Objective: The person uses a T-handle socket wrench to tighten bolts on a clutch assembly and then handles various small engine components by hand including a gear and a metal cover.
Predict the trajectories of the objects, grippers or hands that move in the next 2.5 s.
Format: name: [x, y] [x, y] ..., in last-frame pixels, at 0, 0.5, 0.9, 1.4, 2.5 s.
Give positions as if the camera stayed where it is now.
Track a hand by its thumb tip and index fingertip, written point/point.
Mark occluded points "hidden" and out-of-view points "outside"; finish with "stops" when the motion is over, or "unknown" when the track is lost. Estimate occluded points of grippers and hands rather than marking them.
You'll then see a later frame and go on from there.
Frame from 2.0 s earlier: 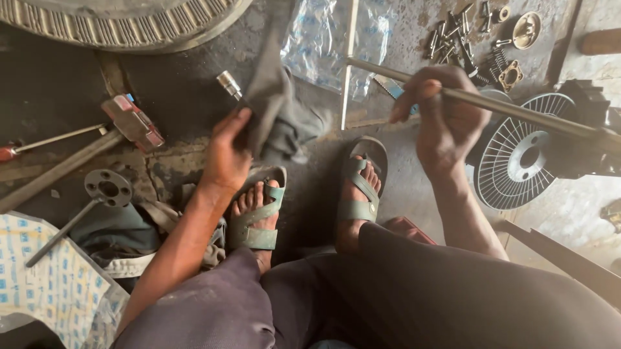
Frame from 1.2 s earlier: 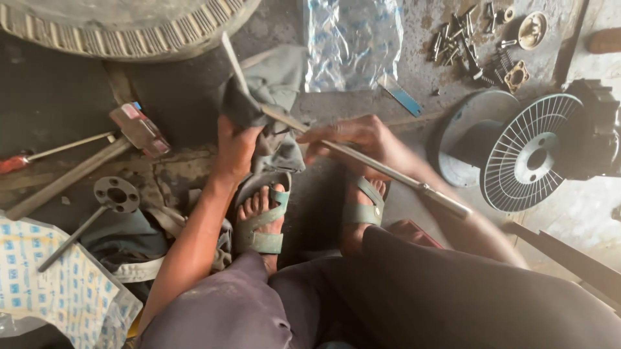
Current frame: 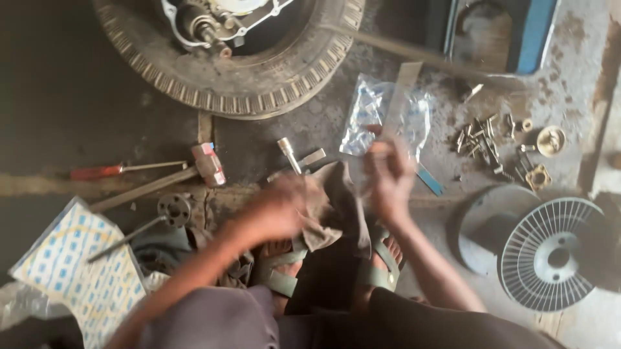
steel T-handle socket wrench: [397, 105] [324, 66] [338, 63] [361, 57] [337, 73]
left hand: [305, 200]/[308, 188] [266, 6]/outside outside outside [246, 8]/outside
right hand: [379, 145]/[374, 137] [321, 98]/[313, 92] [329, 93]/[319, 86] [343, 94]/[328, 88] [337, 102]/[325, 99]

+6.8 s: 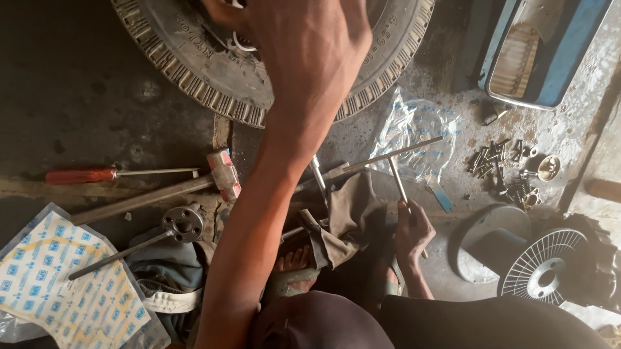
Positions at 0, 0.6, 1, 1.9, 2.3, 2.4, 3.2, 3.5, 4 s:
steel T-handle socket wrench: [401, 190] [387, 192] [361, 186] [361, 186] [361, 186] [361, 186] [414, 188] [390, 182] [374, 142]
right hand: [403, 204]/[408, 200] [403, 203]/[407, 199] [427, 197]/[428, 189] [378, 187]/[382, 180] [366, 200]/[372, 189] [367, 199]/[372, 188] [416, 198]/[421, 187] [396, 177]/[395, 164] [380, 127]/[373, 124]

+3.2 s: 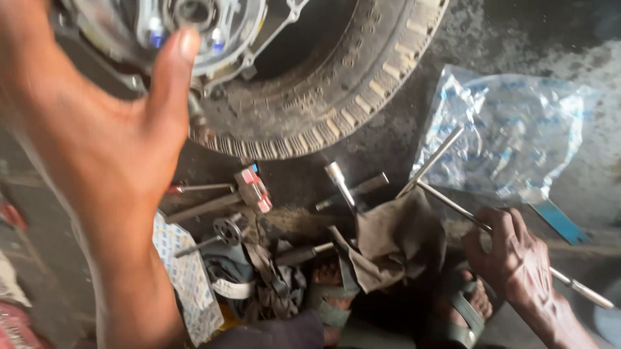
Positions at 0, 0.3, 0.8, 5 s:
steel T-handle socket wrench: [468, 214] [381, 216] [347, 163] [328, 122]
left hand: [174, 81]/[77, 32] [149, 80]/[62, 41] [154, 81]/[111, 52] unknown
right hand: [473, 229]/[480, 215] [393, 209]/[384, 192] [342, 147]/[342, 141] [317, 144]/[305, 127]

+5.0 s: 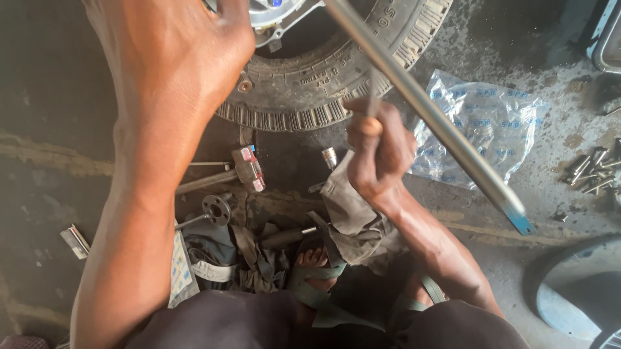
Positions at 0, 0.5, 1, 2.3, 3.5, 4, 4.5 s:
steel T-handle socket wrench: [374, 99] [371, 118] [371, 135] [413, 236] [431, 260] stops
right hand: [366, 116]/[349, 103] [363, 129]/[354, 108] [365, 129]/[360, 121] [411, 239]/[417, 234] outside outside outside

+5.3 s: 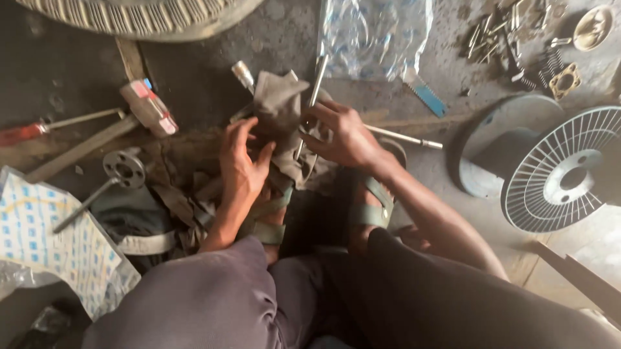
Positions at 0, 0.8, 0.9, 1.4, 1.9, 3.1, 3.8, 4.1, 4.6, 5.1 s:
grey-brown cloth rag: [286, 121] [287, 139] [285, 136] [291, 141] [294, 140] [315, 143] [315, 143] [299, 129] [306, 141] [307, 138]
round metal washer: hidden hidden hidden [332, 139] hidden [322, 99] hidden hidden hidden hidden
small metal nut: hidden hidden hidden hidden hidden [304, 99] [264, 128] [275, 141] [262, 135] [250, 137]
left hand: [272, 144]/[255, 119] [267, 136]/[252, 134] [267, 136]/[253, 136] [276, 139]/[270, 139] [285, 156]/[292, 141] [322, 117]/[316, 68] [276, 132]/[272, 113] [276, 150]/[278, 139] [267, 140]/[270, 128] [255, 142]/[258, 131]
right hand: [305, 137]/[303, 116] [297, 155]/[287, 138] [301, 156]/[288, 138] [342, 142]/[326, 130] [297, 154]/[293, 134] [335, 93]/[316, 88] [312, 107]/[303, 95] [291, 156]/[287, 121] [304, 132]/[311, 125] [312, 141]/[314, 126]

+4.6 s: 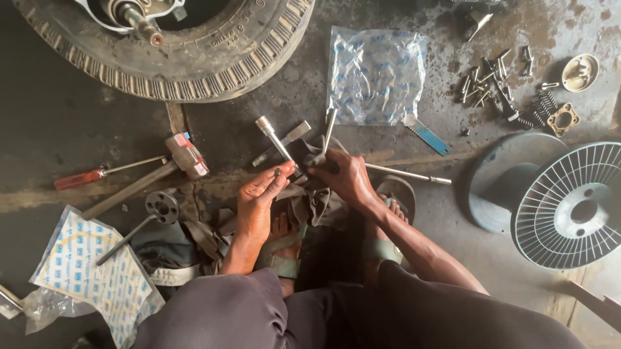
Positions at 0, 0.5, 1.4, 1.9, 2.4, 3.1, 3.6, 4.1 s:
round metal washer: hidden hidden hidden [322, 88] hidden hidden outside outside
small metal nut: [278, 173] [268, 175] [261, 173] [254, 171] [53, 87] outside hidden hidden
left hand: [282, 177]/[286, 166] [271, 179]/[275, 169] [263, 178]/[267, 170] [257, 177]/[258, 165] [74, 83]/[36, 49] outside outside outside
right hand: [317, 170]/[324, 164] [324, 178]/[327, 165] [357, 130]/[345, 128] [338, 85]/[316, 68] outside outside outside outside

